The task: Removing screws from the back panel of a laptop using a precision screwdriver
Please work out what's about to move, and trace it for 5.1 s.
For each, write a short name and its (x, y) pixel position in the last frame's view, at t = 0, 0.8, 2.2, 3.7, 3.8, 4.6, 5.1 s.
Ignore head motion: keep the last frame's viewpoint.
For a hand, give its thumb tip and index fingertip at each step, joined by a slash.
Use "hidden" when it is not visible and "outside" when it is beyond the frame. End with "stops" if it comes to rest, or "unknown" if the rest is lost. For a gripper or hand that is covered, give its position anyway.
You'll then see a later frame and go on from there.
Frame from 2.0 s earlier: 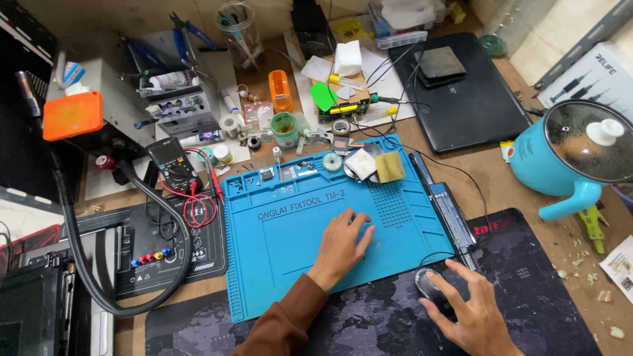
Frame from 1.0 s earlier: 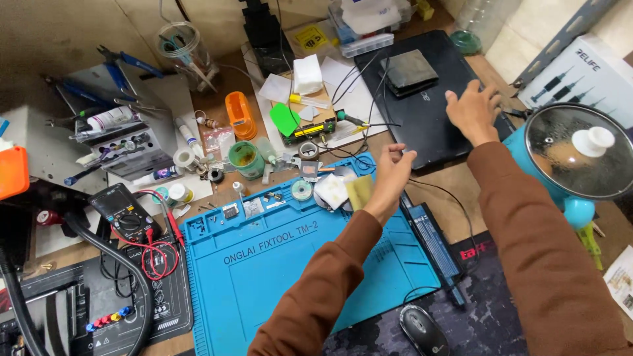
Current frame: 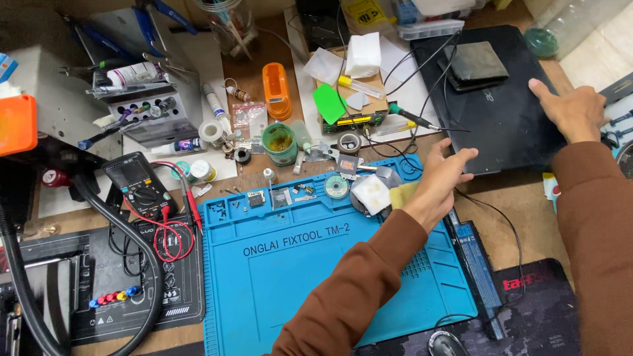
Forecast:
black Acer laptop: (490, 101) (553, 98) (610, 147) (343, 297) (351, 294) (377, 266) (373, 262)
left hand: (474, 149)/(451, 139) (505, 150)/(478, 144) (517, 213)/(493, 179) (174, 264)/(199, 227) (174, 251)/(196, 219) (249, 62)/(247, 59) (253, 60)/(247, 65)
right hand: (531, 79)/(577, 99) (578, 51)/outside outside (408, 318)/(402, 281) (418, 317)/(413, 277) (439, 306)/(432, 272) (435, 304)/(430, 267)

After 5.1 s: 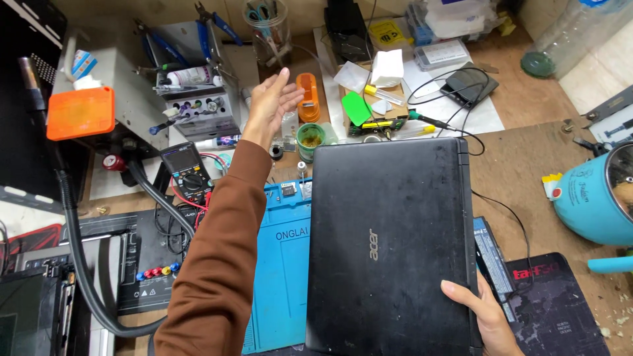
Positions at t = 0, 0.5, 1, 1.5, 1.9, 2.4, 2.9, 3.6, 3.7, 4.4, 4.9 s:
black Acer laptop: (391, 245) (369, 261) (343, 268) (399, 253) (334, 309) (324, 291) (319, 291) (316, 301) stops
black wired computer mouse: outside outside outside outside outside outside outside (466, 350) (466, 343) (476, 345) (505, 333)
left hand: (287, 70)/(278, 76) (287, 176)/(278, 154) (290, 274)/(293, 246) (308, 350)/(302, 311) outside outside/(333, 344) outside/(333, 338) outside/(331, 340) outside/(331, 340) outside/(332, 339) outside/(338, 337)
right hand: (446, 284)/(440, 254) (423, 288)/(417, 262) (396, 308)/(393, 282) (414, 291)/(387, 249) (438, 262)/(418, 252) (407, 239)/(395, 240) (384, 242)/(381, 235) (454, 349)/(450, 327) (454, 344)/(448, 325) (462, 345)/(476, 331) (525, 328)/(522, 299)

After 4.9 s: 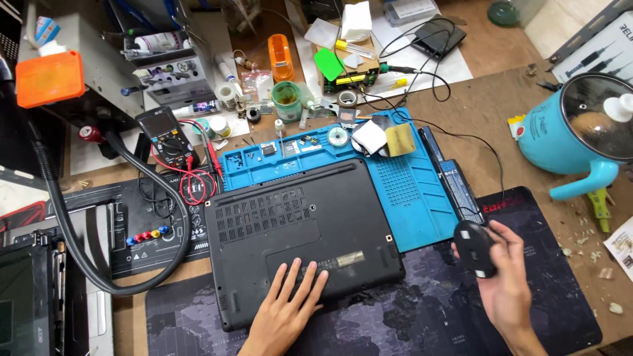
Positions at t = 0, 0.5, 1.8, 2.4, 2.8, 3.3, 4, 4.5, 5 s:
black wired computer mouse: (475, 249) (457, 242) (447, 269) (457, 261) (520, 243) (514, 240) stops
left hand: (325, 304)/(326, 273) (329, 303)/(328, 269) (367, 298)/(367, 260) (364, 298)/(364, 261) (362, 297)/(364, 261) (369, 297)/(370, 257) (360, 296)/(362, 257) (311, 267)/(307, 233) (313, 265)/(309, 231)
right hand: (495, 248)/(492, 226) (441, 255)/(481, 240) (432, 274)/(436, 247) (441, 267)/(450, 242) (499, 242)/(535, 221) (496, 241)/(529, 221) (407, 245)/(405, 237) (347, 183)/(346, 168) (346, 99)/(351, 92)

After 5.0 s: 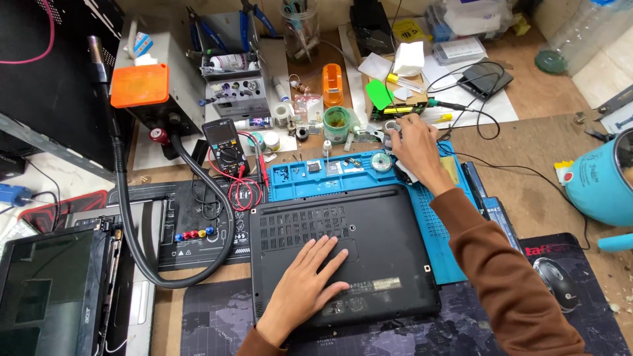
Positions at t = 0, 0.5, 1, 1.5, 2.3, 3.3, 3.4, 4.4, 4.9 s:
left hand: (348, 285)/(347, 251) (350, 285)/(348, 251) (349, 284)/(347, 250) (350, 286)/(348, 251) (425, 322)/(418, 276) (413, 320)/(416, 278) (404, 318)/(407, 276) (302, 284)/(290, 249) (272, 255)/(268, 237)
right hand: (392, 129)/(396, 122) (425, 106)/(448, 77) (397, 133)/(412, 105) (395, 161)/(395, 139) (542, 293)/(550, 269) (514, 289)/(537, 269) (473, 290)/(489, 264) (375, 283)/(380, 248) (392, 256)/(403, 229)

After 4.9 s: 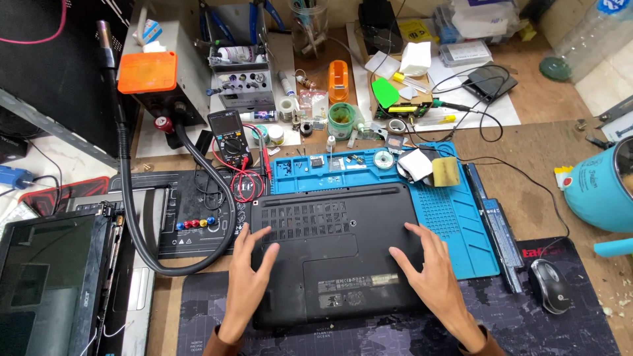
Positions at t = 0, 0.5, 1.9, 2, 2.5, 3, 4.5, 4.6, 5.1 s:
black Acer laptop: (338, 254) (339, 256) (354, 263) stops
left hand: (275, 247)/(271, 230) (285, 235)/(288, 231) (291, 245)/(297, 238) (290, 236)/(296, 228) (290, 190)/(298, 188) (283, 182)/(293, 178) (273, 172)/(282, 170) stops
right hand: (394, 253)/(405, 227) (390, 243)/(396, 232) (389, 252)/(401, 222) (385, 250)/(397, 218) (374, 244)/(379, 214) (374, 243)/(377, 212) (215, 95)/(210, 87) (214, 96)/(210, 88) (204, 88)/(199, 81)

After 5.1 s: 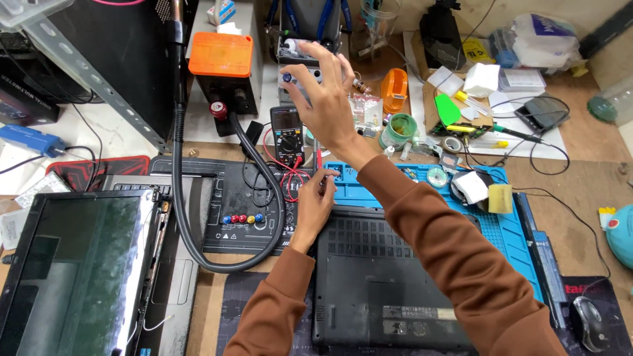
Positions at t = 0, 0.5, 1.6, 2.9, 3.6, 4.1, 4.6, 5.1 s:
black Acer laptop: (400, 280) (400, 280) (409, 278) (416, 275) stops
blue precision screwdriver: (288, 78) (401, 146) (492, 282) (529, 276) (493, 265) (487, 260) (499, 261) (504, 262)
left hand: (331, 177)/(339, 175) (330, 180)/(340, 177) (349, 232)/(357, 233) (418, 259)/(420, 253) (424, 265)/(424, 264) (426, 263)/(425, 261) (422, 258)/(431, 253) (422, 261)/(432, 258)
right hand: (286, 82)/(284, 75) (395, 152)/(398, 140) (479, 289)/(492, 276) (522, 276)/(526, 261) (495, 271)/(499, 246) (492, 262)/(499, 238) (504, 262)/(516, 237) (508, 263)/(519, 240)

